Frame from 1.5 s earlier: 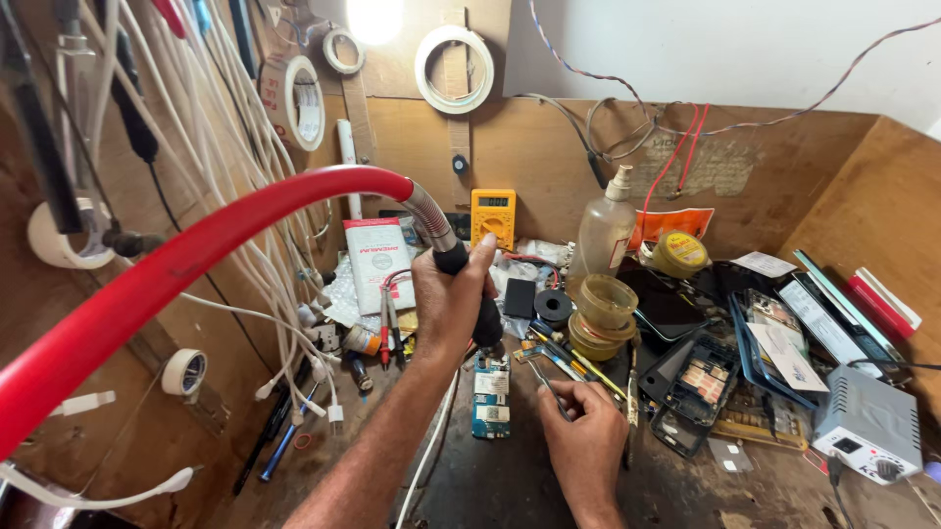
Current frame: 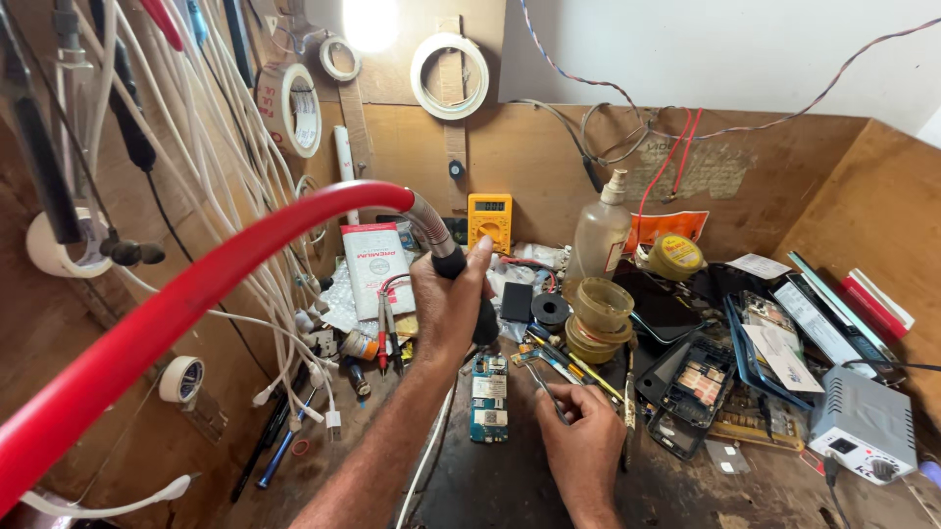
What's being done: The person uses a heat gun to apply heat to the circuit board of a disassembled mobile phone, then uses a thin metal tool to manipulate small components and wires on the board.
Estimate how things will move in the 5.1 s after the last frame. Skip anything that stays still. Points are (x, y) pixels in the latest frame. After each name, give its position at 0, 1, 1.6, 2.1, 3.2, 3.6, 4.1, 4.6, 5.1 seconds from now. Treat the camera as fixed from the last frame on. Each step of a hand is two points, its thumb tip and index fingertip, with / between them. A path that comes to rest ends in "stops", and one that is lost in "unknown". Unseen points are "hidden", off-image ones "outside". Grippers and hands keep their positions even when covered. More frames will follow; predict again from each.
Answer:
black heat gun with red hose: (466, 289) (462, 292) (463, 289) (464, 285) (451, 288) (469, 337) (494, 389) (477, 491) outside
metal tweezers: (547, 391) (548, 390) (547, 389) (543, 387) (554, 396) (542, 385) (543, 395) (543, 405) (543, 415)
left hand: (485, 243)/(484, 274) (481, 240)/(485, 272) (483, 237)/(484, 271) (484, 238)/(486, 274) (467, 243)/(467, 276) (482, 271)/(491, 310) (548, 420)/(452, 321) outside/(386, 473) outside
right hand: (543, 393)/(550, 391) (544, 395)/(552, 390) (543, 393)/(552, 390) (542, 394)/(552, 389) (547, 396)/(564, 383) (563, 377)/(537, 386) (538, 348)/(509, 352) (521, 506)/(482, 423) unknown

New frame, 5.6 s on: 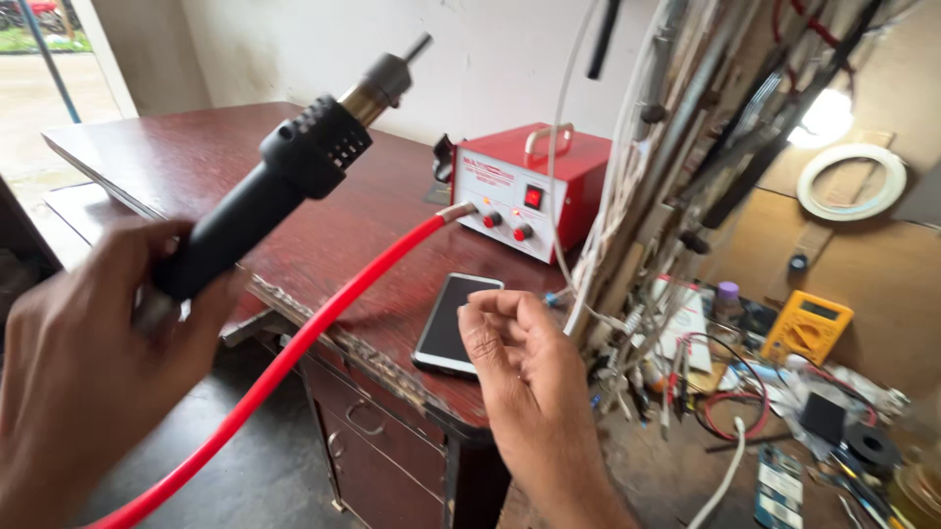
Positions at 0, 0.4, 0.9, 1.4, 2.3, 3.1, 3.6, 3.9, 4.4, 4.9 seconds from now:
black heat gun with red hose: (279, 179) (313, 86) (450, 143) (455, 141) (469, 144) (455, 147) (455, 147) (455, 147) (455, 147) hidden
left hand: (234, 279)/(179, 237) (280, 132)/(257, 149) (432, 163)/(418, 181) (436, 163)/(438, 139) (494, 185)/(487, 129) (543, 208)/(546, 165) (525, 223)/(513, 174) (474, 248)/(466, 251) outside (917, 442)/(928, 410)
right hand: (470, 316)/(468, 312) (444, 251)/(498, 207) (476, 244)/(534, 204) (471, 228)/(528, 194) (490, 248)/(542, 193) (451, 291)/(495, 233) (523, 452)/(540, 400) (766, 424)/(828, 379) outside (937, 457)/outside

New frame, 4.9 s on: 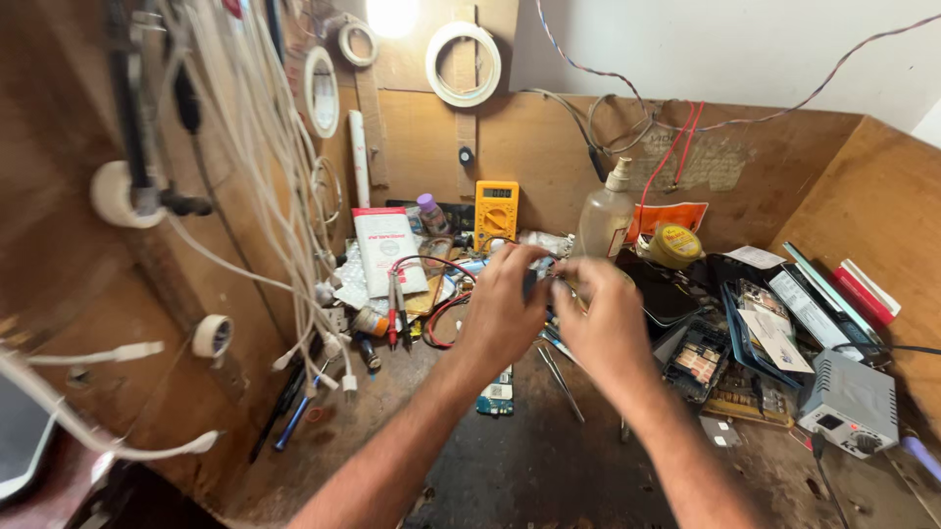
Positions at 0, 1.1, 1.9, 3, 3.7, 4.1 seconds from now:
blue phone circuit board: (497, 391) (511, 348) stops
left hand: (545, 280)/(542, 250) (504, 359)/(485, 345) (518, 341)/(514, 316) (520, 346)/(519, 319) stops
right hand: (557, 286)/(562, 271) (548, 348)/(553, 334) (538, 312)/(540, 311) (538, 319)/(539, 326) (536, 317)/(538, 324) (538, 316)/(546, 322)

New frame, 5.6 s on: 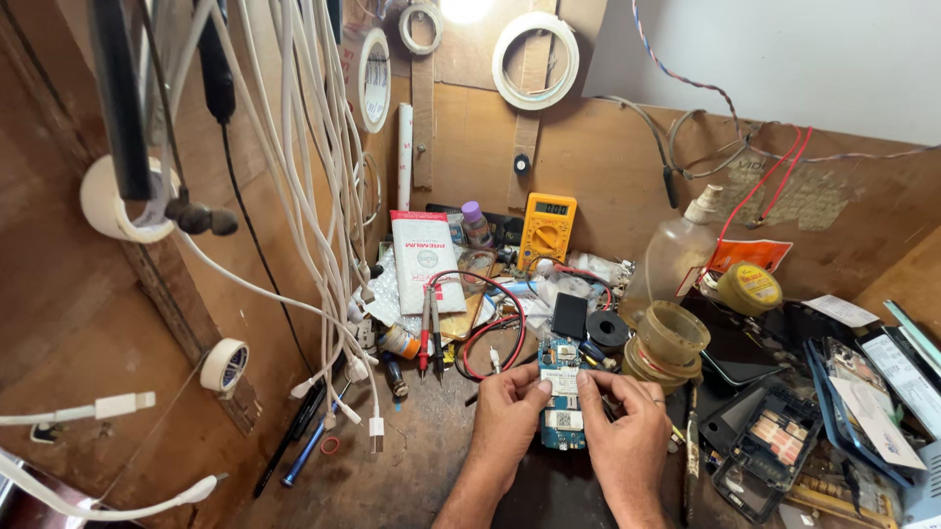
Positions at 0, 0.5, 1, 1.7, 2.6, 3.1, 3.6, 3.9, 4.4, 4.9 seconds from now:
blue phone circuit board: (560, 392) (560, 393) (562, 392) (562, 394) (562, 396) (562, 400) (562, 400) (562, 399) (562, 402) (564, 413)
left hand: (549, 384)/(559, 366) (544, 381)/(559, 361) (548, 379)/(556, 353) (547, 383)/(556, 358) (546, 385)/(556, 363) (548, 386)/(557, 365) (548, 388)/(558, 366) (547, 387)/(558, 367) (544, 384)/(534, 374) (547, 397)/(535, 390)

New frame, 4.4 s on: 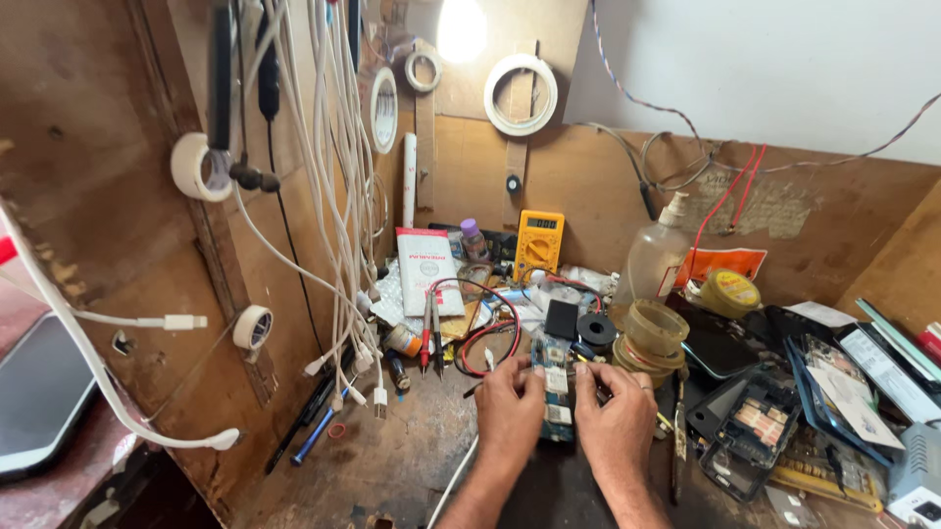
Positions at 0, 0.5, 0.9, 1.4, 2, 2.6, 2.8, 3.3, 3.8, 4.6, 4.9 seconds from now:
blue phone circuit board: (556, 389) (558, 400) (553, 395) (551, 394) (555, 438) (545, 414) stops
small round black magnifier lens: (513, 182) (513, 182) (513, 182) (513, 182) (513, 182) (513, 182) (525, 177) hidden hidden (533, 203) (537, 250)
left hand: (538, 372)/(530, 365) (542, 384)/(531, 380) (548, 393)/(520, 368) (549, 404)/(535, 391) (557, 334)/(539, 316) (525, 197)/(489, 179) (533, 173)/(490, 157) (525, 176)/(500, 163) (521, 173)/(503, 165) (538, 199)/(522, 187) (571, 281)/(570, 275)
right hand: (580, 368)/(587, 370) (578, 369)/(584, 366) (576, 368)/(581, 364) (569, 366)/(574, 359) (564, 364)/(574, 346) (550, 345)/(572, 323) (546, 343)/(568, 321) (545, 341)/(558, 330) (542, 342)/(555, 338) (544, 344)/(554, 345) (564, 340)/(572, 337)

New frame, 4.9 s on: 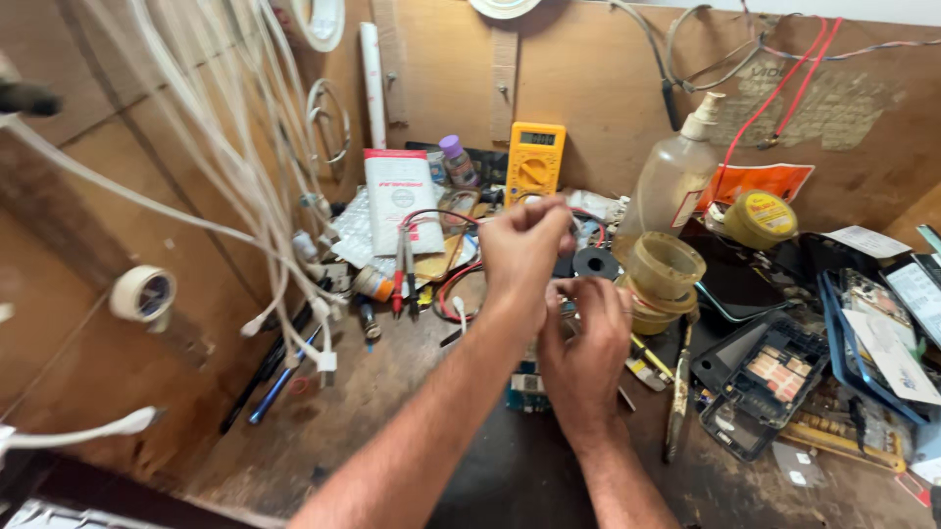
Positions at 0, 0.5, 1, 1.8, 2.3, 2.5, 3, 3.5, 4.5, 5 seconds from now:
small round black magnifier lens: (526, 173) (526, 317) (532, 352) (516, 335) (538, 316) (537, 325) (542, 301) (540, 307) (560, 324) (554, 331)
left hand: (565, 213)/(565, 205) (525, 292)/(525, 260) (525, 340)/(515, 286) (509, 310)/(512, 297) (535, 302)/(534, 293) (534, 306)/(539, 298) (529, 290)/(521, 283) (526, 293)/(526, 284) (541, 314)/(557, 299) (548, 319)/(558, 302)
right hand: (549, 290)/(560, 287) (580, 327)/(587, 325) (563, 343)/(563, 327) (584, 328)/(592, 326) (583, 327)/(592, 326) (583, 327)/(591, 327) (584, 328)/(592, 328) (583, 327)/(591, 326) (574, 332)/(580, 331) (572, 327)/(579, 330)

